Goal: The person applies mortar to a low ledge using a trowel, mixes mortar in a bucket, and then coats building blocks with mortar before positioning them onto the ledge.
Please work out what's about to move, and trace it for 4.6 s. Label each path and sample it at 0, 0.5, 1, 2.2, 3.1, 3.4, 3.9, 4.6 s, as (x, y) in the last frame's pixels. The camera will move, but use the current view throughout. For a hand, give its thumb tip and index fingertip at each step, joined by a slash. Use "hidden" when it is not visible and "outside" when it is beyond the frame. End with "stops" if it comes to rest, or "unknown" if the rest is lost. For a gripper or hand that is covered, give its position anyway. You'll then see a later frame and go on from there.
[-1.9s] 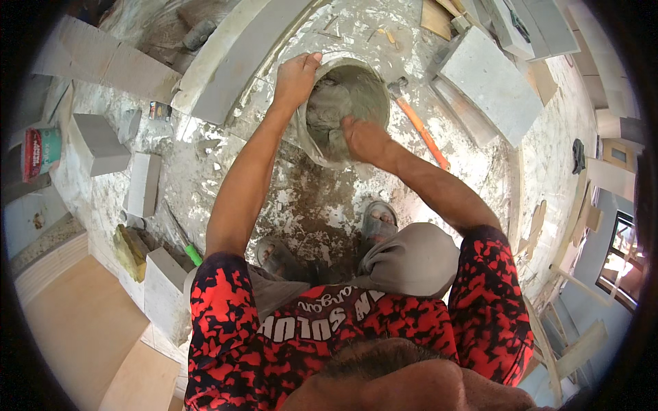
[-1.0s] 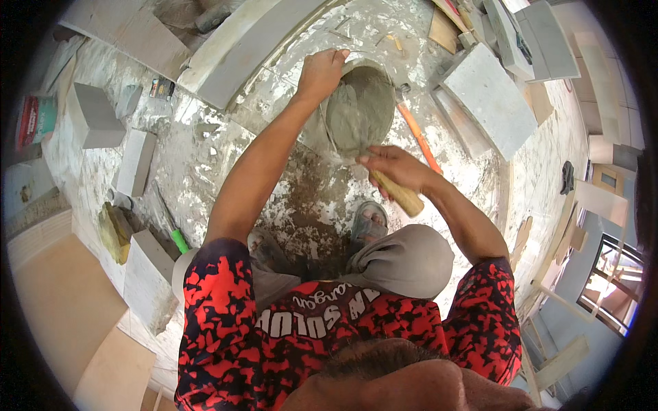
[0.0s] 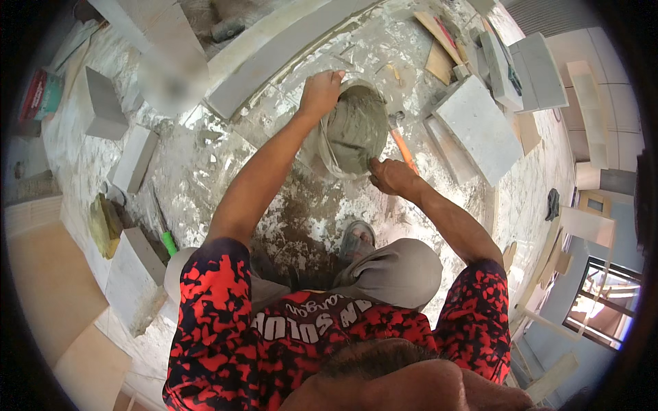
mortar bucket: (347, 129) (345, 127) (356, 135) (335, 122) (345, 126) (319, 116) (330, 120) (323, 123)
wooden-handled trowel: (366, 157) (392, 176) (382, 146) (373, 127) (369, 170) (364, 154) (388, 146) (297, 77)
left hand: (345, 73)/(337, 83) (339, 70)/(332, 79) (359, 74)/(351, 85) (306, 69)/(303, 77) (332, 69)/(324, 77) (277, 80)/(276, 85) (282, 98)/(283, 99) (323, 191)/(317, 184)
right hand: (376, 174)/(378, 161) (408, 180)/(407, 188) (391, 169)/(394, 159) (398, 151)/(403, 138) (377, 192)/(380, 187) (373, 182)/(377, 173) (380, 174)/(386, 166) (308, 113)/(314, 105)

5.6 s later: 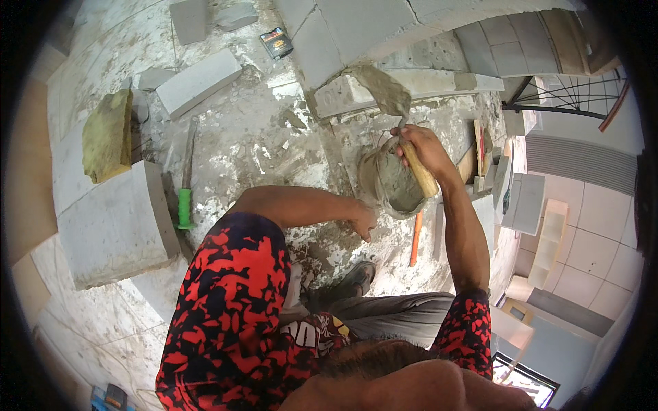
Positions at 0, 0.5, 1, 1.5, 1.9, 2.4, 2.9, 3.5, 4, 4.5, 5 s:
mortar bucket: (393, 179) (393, 179) (393, 179) (393, 179) (393, 179) (393, 179) (393, 179) (393, 179) (393, 179) (396, 177) (364, 176)
wooden-handled trowel: (399, 118) (387, 124) (391, 133) (385, 114) (397, 102) (399, 111) (343, 141) (415, 100) (457, 148) (409, 176) (359, 160)
left hand: (366, 242)/(362, 230) (368, 240)/(363, 229) (370, 243)/(364, 231) (370, 243)/(362, 231) (358, 209)/(340, 198) (299, 196)/(281, 186) (308, 242)/(292, 229) (309, 222)/(298, 212) (357, 170)/(338, 157) (384, 146)/(380, 147) (353, 145)/(343, 144)
right hand: (404, 131)/(393, 137) (396, 133)/(388, 141) (412, 134)/(397, 143) (404, 135)/(403, 139) (417, 119)/(413, 124) (414, 136)/(412, 126) (349, 157)/(343, 157) (422, 117)/(415, 120) (468, 174)/(466, 170) (430, 200)/(431, 188) (376, 185)/(375, 173)

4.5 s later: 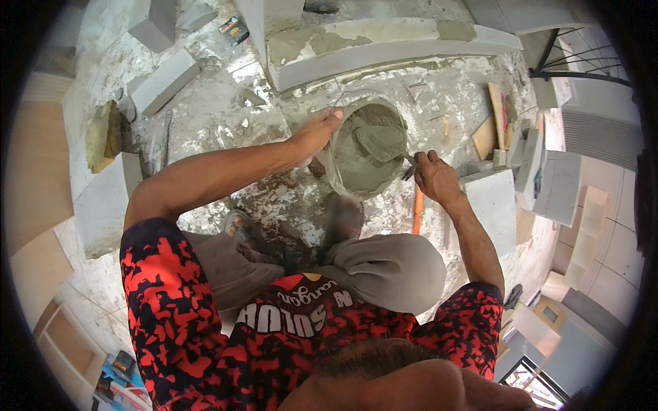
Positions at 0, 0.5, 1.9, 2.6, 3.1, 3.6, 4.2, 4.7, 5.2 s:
mortar bucket: (364, 147) (305, 145) (253, 144) stops
wooden-handled trowel: (391, 147) (321, 130) (402, 24) (430, 53) (348, 75) (395, 50) (341, 93) (401, 51) (397, 61)
left hand: (339, 111)/(344, 114) (281, 112)/(285, 113) (202, 95)/(214, 107) (203, 95)/(216, 109) stops
right hand: (418, 175)/(420, 161) (344, 157)/(343, 144) (431, 47)/(432, 36) (445, 59)/(442, 65) (359, 77)/(363, 90) (403, 59)/(405, 71) (362, 115)/(369, 114) (414, 68)/(416, 70) (406, 57)/(407, 71)

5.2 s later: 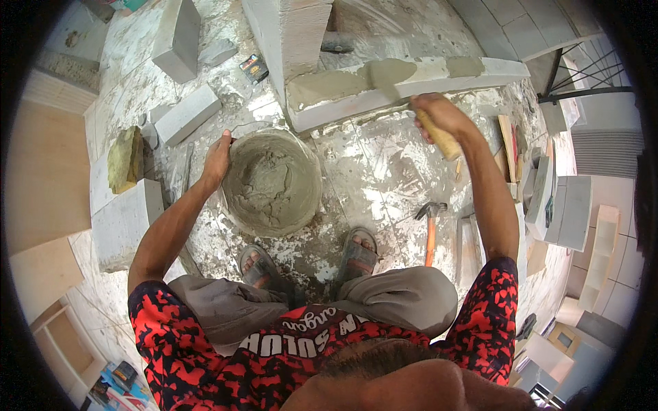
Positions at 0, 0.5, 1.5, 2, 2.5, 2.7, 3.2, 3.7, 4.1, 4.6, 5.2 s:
mortar bucket: (271, 182) (272, 183) (269, 183) (265, 184) (266, 184) (265, 183) (264, 184) (282, 181) (309, 191) (304, 187) (275, 177)
wooden-handled trowel: (405, 103) (402, 89) (419, 89) (424, 87) (436, 87) (436, 61) (420, 108) (338, 184) (330, 188) (327, 218) (442, 114)
left hand: (227, 131)/(238, 145) (227, 131)/(238, 144) (224, 132)/(235, 144) (223, 132)/(237, 146) (223, 131)/(236, 145) (223, 132)/(237, 146) (224, 132)/(237, 145) (242, 125)/(252, 136) (288, 133)/(294, 140) (277, 128)/(282, 137) (235, 127)/(241, 136)
right hand: (414, 99)/(415, 112) (411, 93)/(418, 106) (427, 106)/(430, 106) (437, 102)/(434, 111) (451, 93)/(454, 103) (447, 68)/(453, 77) (407, 141)/(417, 133) (375, 214)/(372, 200) (366, 189)/(357, 181) (360, 236)/(358, 218) (441, 148)/(448, 134)

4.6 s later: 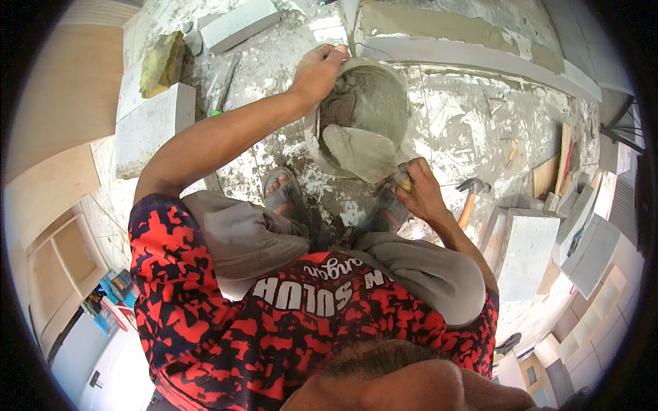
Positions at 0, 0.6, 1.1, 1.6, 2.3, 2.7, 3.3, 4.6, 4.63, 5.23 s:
mortar bucket: (358, 117) (331, 101) (326, 102) (327, 103) (327, 104) (327, 102) (327, 103) (327, 103) (328, 102) (319, 103)
wooden-handled trowel: (372, 158) (516, 94) (546, 74) (528, 82) (538, 72) (538, 78) (531, 95) (506, 71) (505, 72) (353, 106)
left hand: (343, 48)/(346, 60) (293, 40)/(297, 51) (288, 40)/(291, 50) (291, 40)/(293, 50) (289, 40)/(292, 51) (290, 40)/(293, 51) (290, 42)/(294, 54) (291, 41)/(295, 53) (291, 40)/(295, 52) (283, 38)/(290, 47)
right hand: (401, 188)/(405, 168) (507, 128)/(518, 117) (546, 104)/(551, 95) (543, 93)/(537, 99) (543, 84)/(542, 86) (546, 86)/(543, 96) (539, 111)/(532, 117) (510, 84)/(499, 82) (507, 84)/(497, 81) (387, 140)/(389, 131)

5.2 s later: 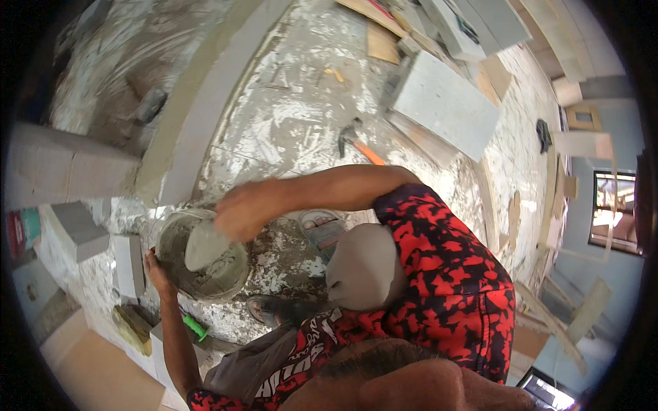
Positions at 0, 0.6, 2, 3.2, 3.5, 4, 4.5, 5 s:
wooden-handled trowel: (208, 242) (222, 252) (222, 252) (222, 252) (225, 254) (217, 225) (211, 208) (184, 340)
large gray building block: (446, 103) (439, 101) (409, 171) (63, 347) (148, 375) (235, 386) (251, 382) (264, 389)
left hand: (148, 250)/(158, 245) (146, 253)/(156, 247) (145, 252)/(144, 249) unknown
right hand: (235, 240)/(234, 229) (443, 82)/(458, 55) (432, 184)/(434, 146) (172, 212)/(151, 140) (222, 274)/(207, 255) (236, 226)/(221, 216) (237, 207)/(214, 210) (208, 345)/(190, 340)

